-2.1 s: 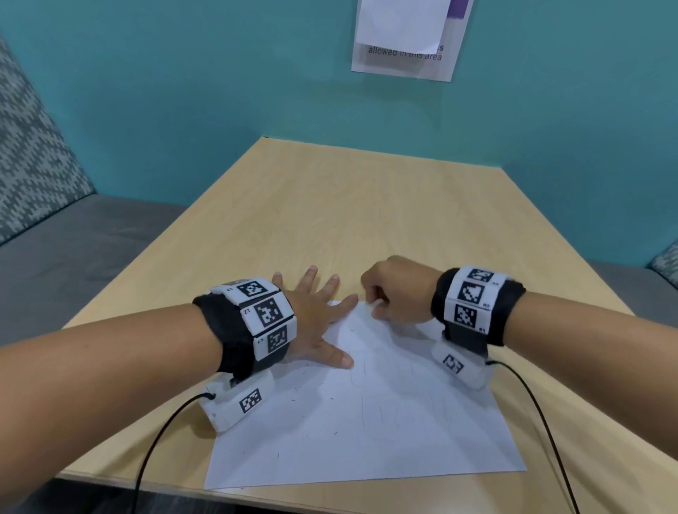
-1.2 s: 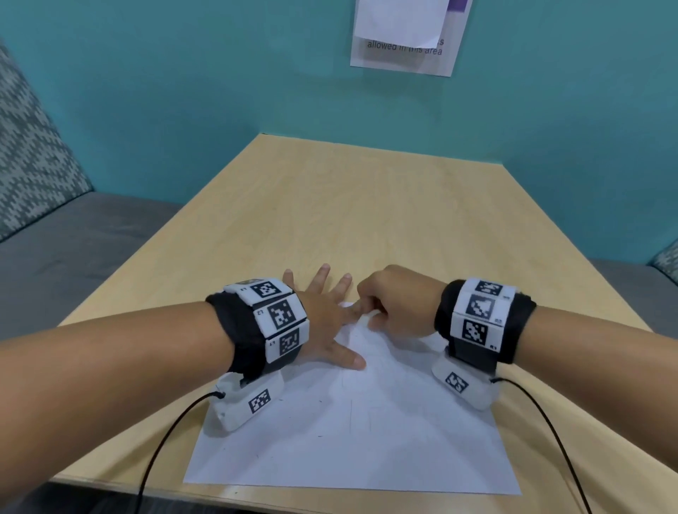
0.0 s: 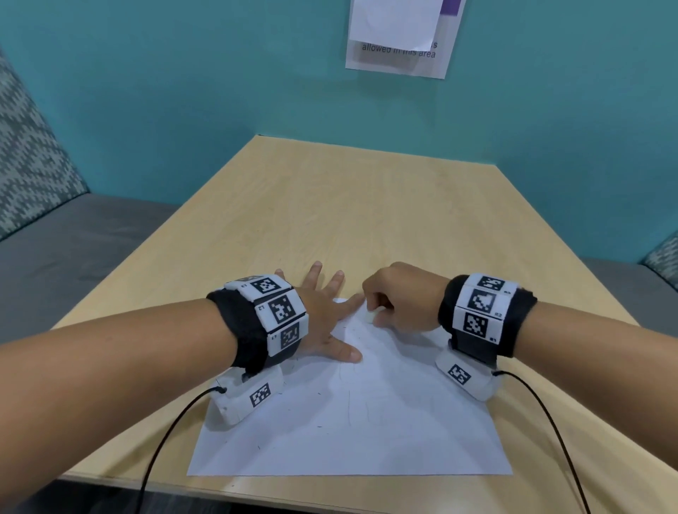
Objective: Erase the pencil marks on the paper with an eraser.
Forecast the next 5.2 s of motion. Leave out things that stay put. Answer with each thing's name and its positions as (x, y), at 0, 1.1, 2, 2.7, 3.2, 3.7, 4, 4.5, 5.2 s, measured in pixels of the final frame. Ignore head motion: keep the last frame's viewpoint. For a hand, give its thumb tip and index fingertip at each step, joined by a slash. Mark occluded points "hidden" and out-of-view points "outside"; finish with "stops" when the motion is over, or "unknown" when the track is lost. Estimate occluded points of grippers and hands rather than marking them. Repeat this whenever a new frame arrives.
white sheet of paper: (351, 376) (351, 372) (349, 367) stops
small white eraser: (375, 313) (370, 334) (349, 347) (348, 330) (347, 354) (366, 318) (363, 333) (370, 327) (368, 344)
left hand: (361, 357)/(363, 293) (360, 355)/(362, 292) (340, 400)/(354, 307) (342, 398)/(349, 307) (341, 398)/(349, 305) (343, 397)/(347, 299) (341, 395)/(345, 300) (341, 396)/(344, 300) (362, 388)/(370, 318)
right hand: (376, 315)/(376, 312) (370, 337)/(373, 335) (353, 352)/(354, 350) (351, 332)/(352, 332) (354, 354)/(354, 354) (370, 321)/(373, 321) (369, 334)/(366, 341) (375, 328)/(377, 327) (372, 347)/(371, 344)

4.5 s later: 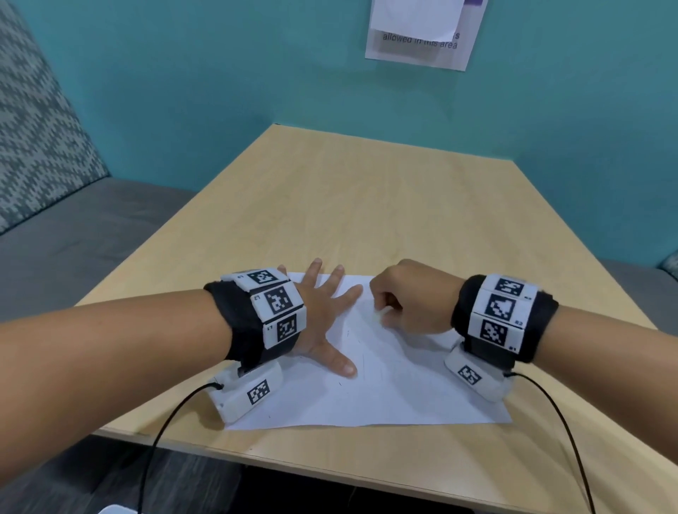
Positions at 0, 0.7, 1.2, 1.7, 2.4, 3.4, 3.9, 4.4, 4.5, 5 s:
white sheet of paper: (357, 344) (358, 347) (358, 346) (355, 345) (355, 341) (355, 343) (355, 339) (351, 334) stops
small white eraser: (382, 312) (380, 327) (385, 321) (388, 314) (394, 305) (399, 324) (404, 314) (395, 327) (393, 326) (366, 355)
left hand: (352, 375)/(357, 285) (373, 369)/(382, 304) (372, 369)/(387, 295) (373, 365)/(388, 291) (374, 363)/(387, 285) (372, 364)/(383, 284) (372, 362)/(382, 283) (368, 375)/(384, 295) (363, 385)/(379, 299) (359, 388)/(370, 327)
right hand: (387, 312)/(389, 312) (384, 330)/(383, 327) (389, 324)/(390, 322) (390, 318)/(390, 317) (396, 307)/(394, 304) (402, 327)/(404, 324) (408, 316)/(411, 314) (394, 334)/(390, 325) (392, 329)/(389, 319) (370, 356)/(371, 356)

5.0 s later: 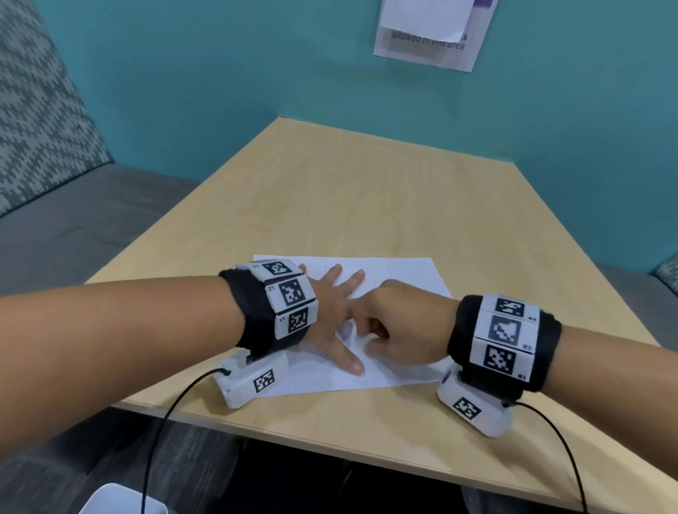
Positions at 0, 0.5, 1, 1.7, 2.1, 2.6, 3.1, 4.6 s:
small white eraser: (367, 339) (389, 310) (383, 345) (403, 316) (395, 335) (401, 328) (403, 326) (411, 326)
left hand: (359, 371)/(371, 316) (360, 372)/(382, 291) (358, 373)/(379, 289) (378, 374)/(403, 299) (377, 374)/(400, 311) (377, 373)/(404, 302) (376, 373)/(404, 299) (372, 371)/(396, 289)
right hand: (371, 341)/(372, 340) (391, 312)/(391, 311) (387, 348)/(389, 349) (406, 318)/(407, 317) (398, 338)/(398, 337) (404, 332)/(401, 329) (405, 330)/(403, 328) (414, 327)/(414, 324)

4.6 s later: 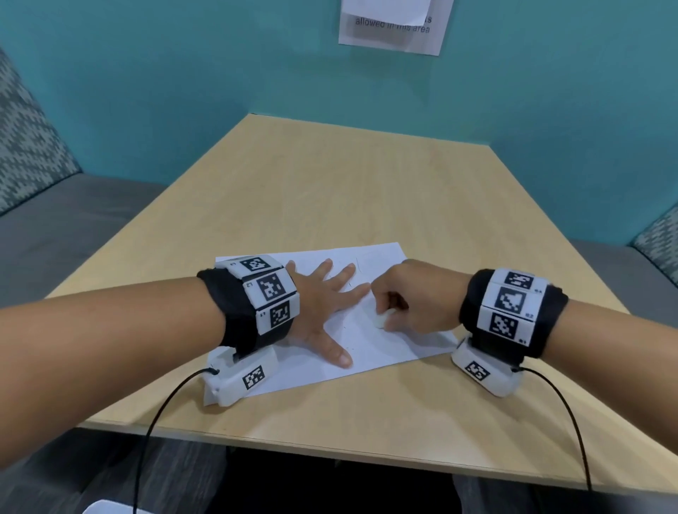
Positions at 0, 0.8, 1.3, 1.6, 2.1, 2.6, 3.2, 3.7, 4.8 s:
white sheet of paper: (318, 312) (317, 314) (299, 359) (300, 358) (307, 354) (307, 354) (308, 354) (321, 357) (316, 355)
small white eraser: (383, 318) (369, 351) (404, 302) (375, 290) (363, 292) (366, 299) (371, 289) (381, 281) (381, 287)
left hand: (346, 367)/(369, 282) (343, 368)/(367, 284) (319, 420)/(359, 322) (349, 340)/(354, 268) (351, 344)/(360, 276) (350, 346)/(358, 277) (349, 347)/(357, 276) (355, 340)/(358, 275) (373, 336)/(378, 274)
right hand: (387, 318)/(386, 315) (373, 352)/(376, 351) (402, 306)/(403, 299) (374, 290)/(376, 283) (364, 297)/(367, 289) (369, 299)/(369, 297) (376, 288)/(377, 288) (381, 283)/(381, 277) (382, 289)/(385, 286)

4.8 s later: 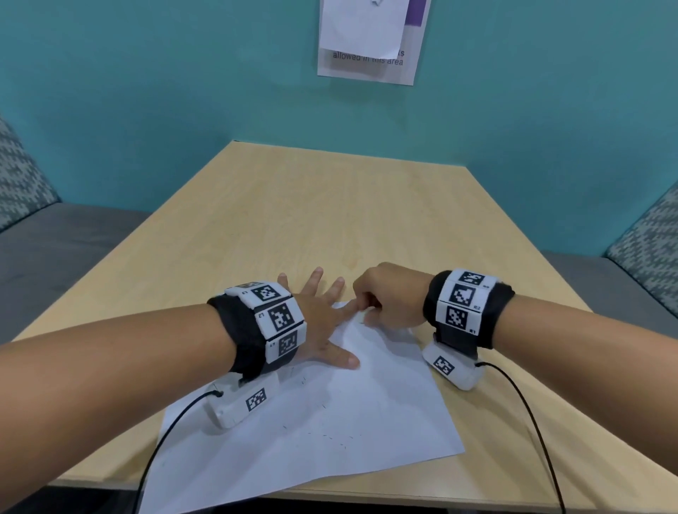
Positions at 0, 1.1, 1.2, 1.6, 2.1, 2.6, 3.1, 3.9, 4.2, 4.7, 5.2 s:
white sheet of paper: (302, 387) (298, 383) (299, 382) (299, 381) (299, 380) (296, 383) (297, 383) (296, 370) stops
small white eraser: (366, 313) (380, 307) (379, 308) (372, 320) (379, 307) (369, 326) (378, 317) (374, 326) (365, 343) (365, 321) (356, 357)
left hand: (359, 364)/(363, 300) (367, 365)/(372, 299) (367, 365)/(374, 299) (367, 362)/(373, 298) (368, 363)/(372, 297) (365, 365)/(371, 302) (365, 367)/(374, 298) (367, 360)/(372, 294) (356, 379)/(365, 306) stops
right hand: (367, 315)/(370, 312) (381, 309)/(383, 305) (380, 310)/(384, 308) (374, 321)/(378, 319) (383, 308)/(384, 306) (371, 327)/(374, 324) (381, 319)/(383, 316) (375, 328)/(376, 324) (368, 345)/(370, 342) (367, 324)/(370, 322) (363, 357)/(362, 356)

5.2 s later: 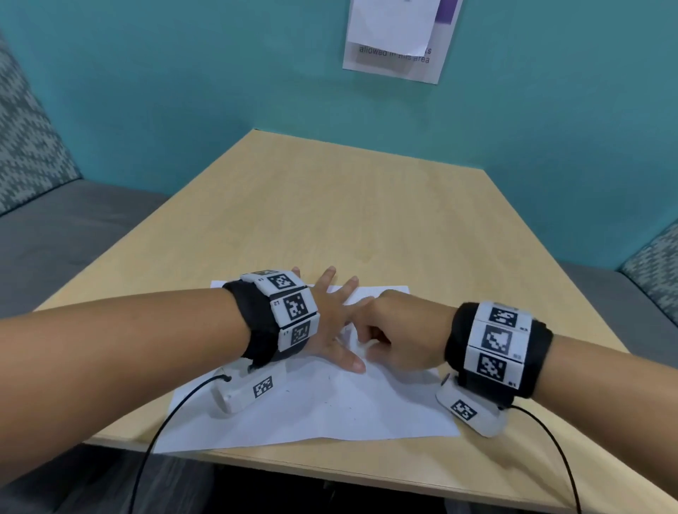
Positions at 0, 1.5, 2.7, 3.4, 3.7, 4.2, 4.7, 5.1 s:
white sheet of paper: (308, 355) (302, 346) (303, 346) (301, 346) (302, 346) (304, 337) stops
small white eraser: (368, 346) (386, 336) (398, 317) (396, 347) (395, 347) (396, 331) (379, 364) (381, 341)
left hand: (364, 369)/(375, 299) (377, 370)/(389, 310) (377, 370)/(395, 299) (374, 370)/(390, 298) (373, 371)/(388, 297) (379, 357)/(390, 287) (363, 391)/(389, 315) (363, 389)/(388, 317)
right hand: (375, 345)/(373, 345) (390, 339)/(392, 335) (402, 319)/(403, 317) (400, 348)/(402, 346) (401, 351)/(403, 347) (396, 333)/(396, 328) (383, 366)/(383, 362) (383, 346)/(381, 343)

